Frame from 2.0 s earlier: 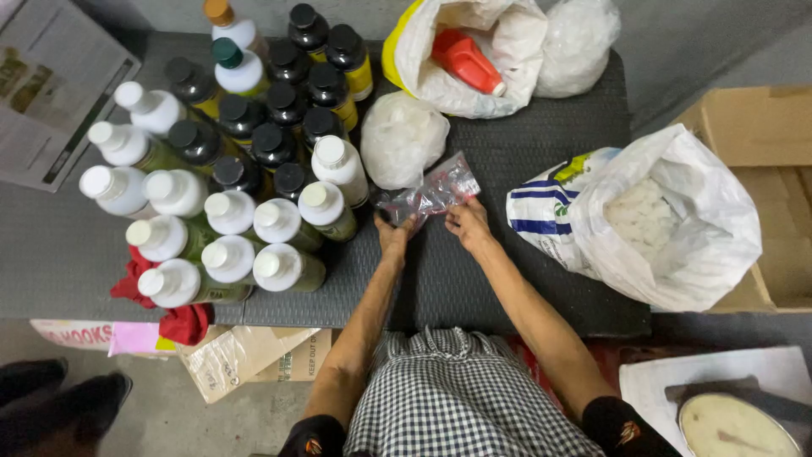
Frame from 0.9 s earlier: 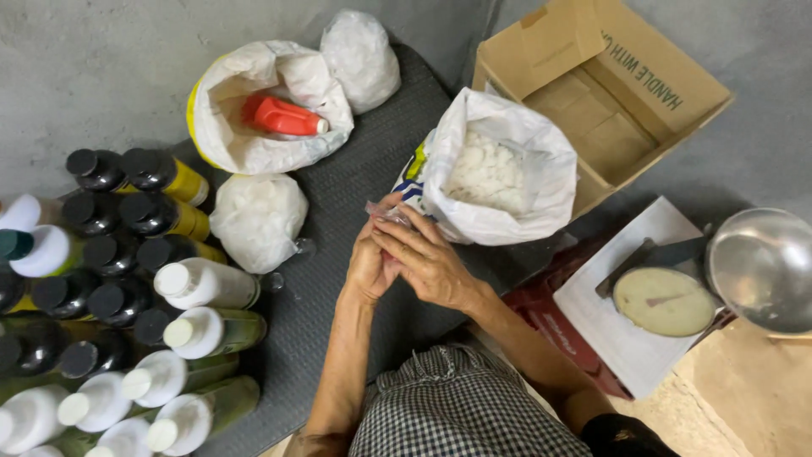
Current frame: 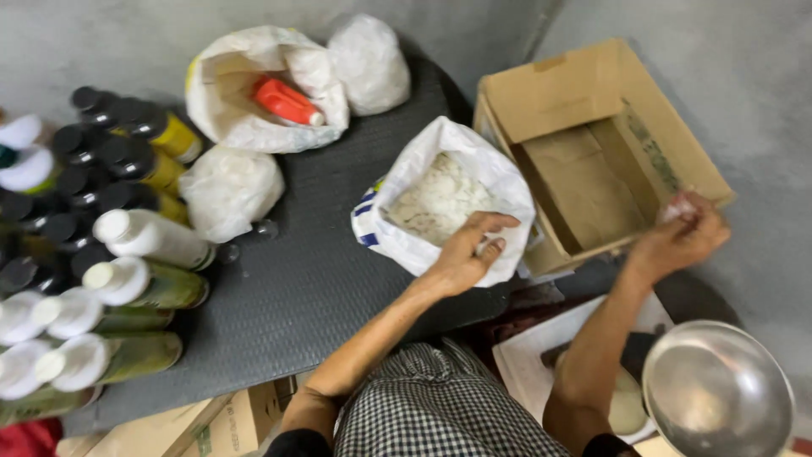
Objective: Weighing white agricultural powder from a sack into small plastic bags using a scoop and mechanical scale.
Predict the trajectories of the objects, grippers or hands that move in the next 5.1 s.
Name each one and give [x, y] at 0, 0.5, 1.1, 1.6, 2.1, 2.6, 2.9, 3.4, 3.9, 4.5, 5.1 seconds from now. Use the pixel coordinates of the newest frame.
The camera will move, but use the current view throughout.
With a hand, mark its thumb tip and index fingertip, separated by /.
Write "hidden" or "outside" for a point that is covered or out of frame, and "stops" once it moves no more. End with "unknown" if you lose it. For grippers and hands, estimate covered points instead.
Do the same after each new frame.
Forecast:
clear plastic wrapper with red print: [679, 209] [590, 193] [576, 203] stops
open translucent bag of white powder: [231, 192] [231, 192] [231, 192] [242, 194] [282, 231] [274, 240] [270, 239] [281, 223] [256, 180] stops
white bundle of plastic bags: [369, 63] [369, 63] [369, 63] [369, 63] [369, 63] [369, 63] [369, 63] [369, 63] [369, 63] [399, 55] [403, 75]
left hand: [499, 247]/[516, 228] [516, 243]/[515, 198] [306, 234]/[279, 202] [287, 253]/[282, 241] [268, 243]/[256, 226] [203, 251]/[203, 244] [277, 248]/[262, 234] [289, 230]/[286, 225] [266, 179]/[265, 173] [323, 211]/[310, 181] [313, 209]/[297, 185]
right hand: [687, 205]/[686, 202] [598, 184]/[647, 155] [292, 242]/[281, 214] [280, 228]/[289, 210] [332, 236]/[324, 217] [335, 230]/[331, 215] [319, 227]/[314, 216] [327, 209]/[320, 195] [315, 177]/[316, 154] [403, 64]/[404, 66] [386, 98]/[410, 95]

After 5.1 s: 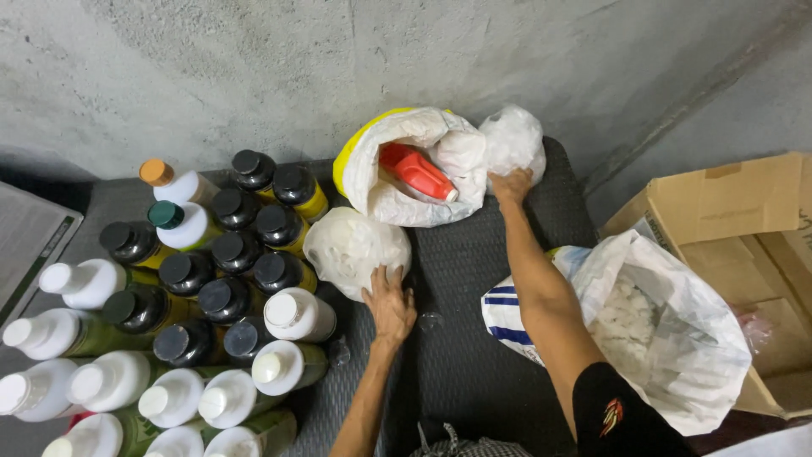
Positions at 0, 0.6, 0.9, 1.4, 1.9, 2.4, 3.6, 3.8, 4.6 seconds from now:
open translucent bag of white powder: [357, 251] [326, 263] stops
white bundle of plastic bags: [513, 146] [513, 139] [382, 297] [328, 356] [316, 349] [310, 386] [329, 363] stops
small clear plastic bag: hidden hidden hidden hidden hidden [402, 341] [423, 380] [395, 348] [408, 343]
left hand: [411, 292]/[398, 264] [405, 300]/[400, 275] [364, 348]/[348, 327] [364, 385]/[331, 362] [350, 384]/[332, 353] [381, 375]/[358, 346] [383, 372]/[392, 365] [368, 369]/[378, 354] [374, 333]/[380, 322]
right hand: [491, 169]/[516, 167] [529, 176]/[561, 150] [418, 310]/[422, 287] [371, 356]/[365, 329] [382, 364]/[375, 352] [414, 358]/[412, 337] [467, 342]/[457, 344] [443, 376]/[421, 343] [441, 351]/[439, 350]

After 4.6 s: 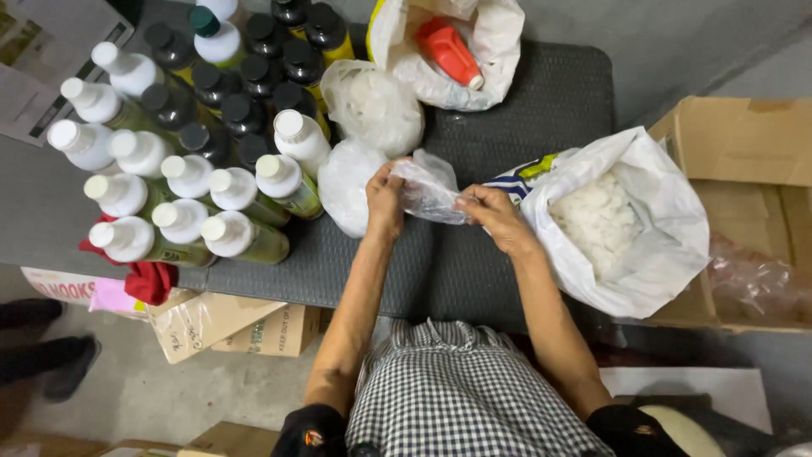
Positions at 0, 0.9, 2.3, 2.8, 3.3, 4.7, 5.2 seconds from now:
small clear plastic bag: [429, 188] [429, 204] [424, 167] [424, 170] [437, 171] [529, 154] [512, 166]
red plastic scoop: [448, 52] [448, 52] [451, 59] [452, 68] [471, 74] [591, 259] [602, 280]
left hand: [400, 171]/[408, 162] [398, 162]/[406, 173] [397, 150]/[407, 152] [411, 158]/[418, 159] [436, 162]/[439, 165] [564, 230]/[559, 180] [522, 208]/[531, 172]
right hand: [458, 202]/[456, 204] [469, 184]/[456, 185] [475, 95]/[476, 87] [461, 80]/[474, 60] [479, 119]/[500, 112] [607, 299]/[627, 272] [596, 323]/[635, 306]

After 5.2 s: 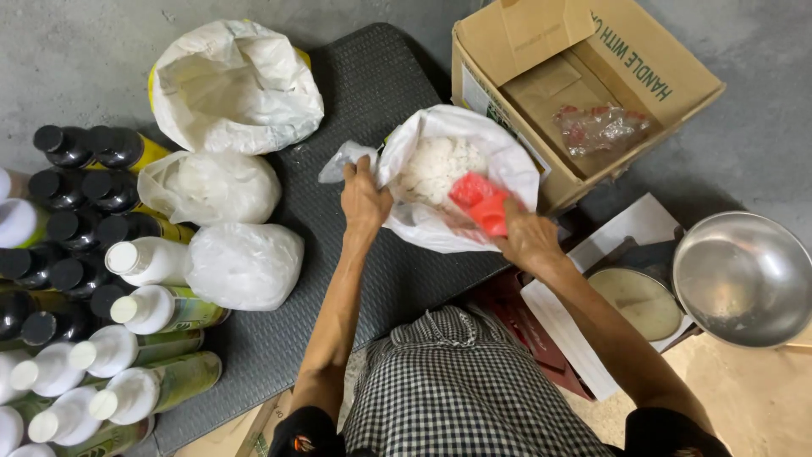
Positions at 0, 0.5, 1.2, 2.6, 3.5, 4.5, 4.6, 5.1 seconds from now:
small clear plastic bag: [348, 161] [367, 147] [360, 149] [367, 148] [390, 114] [648, 185] [694, 209] [734, 320]
red plastic scoop: [482, 203] [467, 200] [431, 184] [456, 189] [487, 200] [711, 356] [739, 380] outside
left hand: [380, 189]/[367, 156] [414, 170]/[393, 145] [404, 168]/[388, 143] [408, 161]/[382, 145] [410, 133]/[404, 118] [669, 183]/[670, 184] [721, 200]/[720, 203] [742, 292]/[736, 287]
right hand: [496, 240]/[514, 207] [481, 217]/[488, 206] [435, 203]/[446, 171] [456, 208]/[475, 196] [487, 227]/[513, 224] [686, 391]/[713, 404] [714, 417]/[740, 430] outside

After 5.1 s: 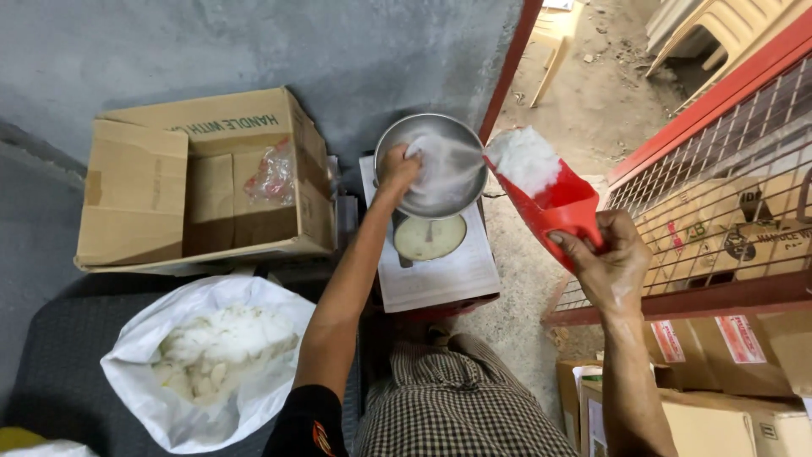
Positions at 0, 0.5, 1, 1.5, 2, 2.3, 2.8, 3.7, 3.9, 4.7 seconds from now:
small clear plastic bag: [443, 169] [420, 168] [420, 158] [424, 168] [421, 167] [416, 166] [423, 158] [420, 150] [416, 151] [431, 159]
red plastic scoop: [548, 201] [476, 180] [456, 175] [433, 148] [427, 141] [425, 149] [433, 142] [446, 134] [447, 140] [456, 126]
left hand: [422, 155]/[420, 154] [406, 150]/[402, 146] [405, 132]/[410, 132] [399, 134]/[405, 128] [393, 135]/[401, 134] [382, 129]/[393, 136] [390, 132]/[402, 141] [393, 137]/[382, 127] [383, 139]/[384, 131] [412, 152]/[373, 124]
right hand: [560, 233]/[586, 227] [493, 209]/[506, 197] [468, 193]/[483, 171] [433, 133]/[438, 133] [436, 140]/[435, 118] [437, 159]/[429, 130] [445, 152]/[443, 127] [466, 148]/[481, 127] [471, 159]/[472, 120] [476, 147]/[493, 118]

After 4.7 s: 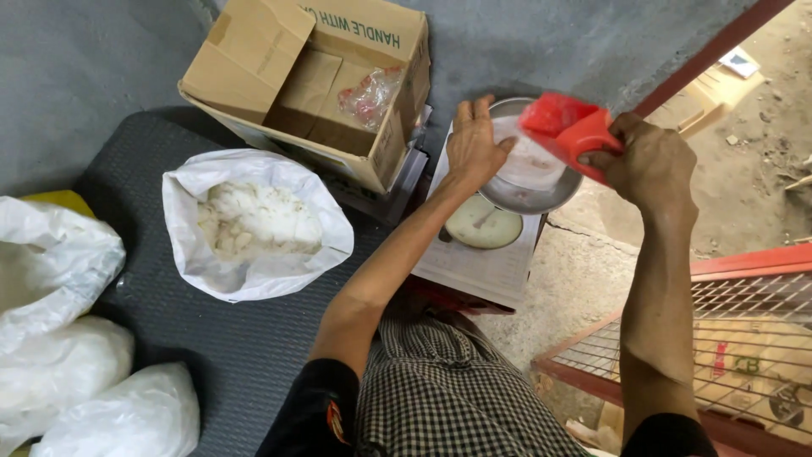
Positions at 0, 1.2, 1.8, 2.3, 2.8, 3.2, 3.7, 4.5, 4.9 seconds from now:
small clear plastic bag: [527, 155] [475, 150] stops
red plastic scoop: [571, 132] [242, 236] [231, 230] [232, 238] [230, 246] [229, 241] [223, 235] [219, 237] [228, 242]
left hand: [513, 141]/[489, 98] [164, 252]/[110, 243] [130, 225]/[170, 226] [147, 230]/[180, 220] [165, 231]/[202, 230] [157, 231]/[198, 227] [163, 223]/[145, 209] [155, 239]/[147, 208] [149, 235]/[137, 205]
right hand: [582, 160]/[613, 138] [264, 250]/[265, 228] [248, 246]/[246, 221] [243, 244]/[244, 224] [238, 253]/[236, 229] [237, 249]/[242, 228] [241, 246]/[245, 231] [237, 250]/[247, 233] [246, 254]/[255, 233]

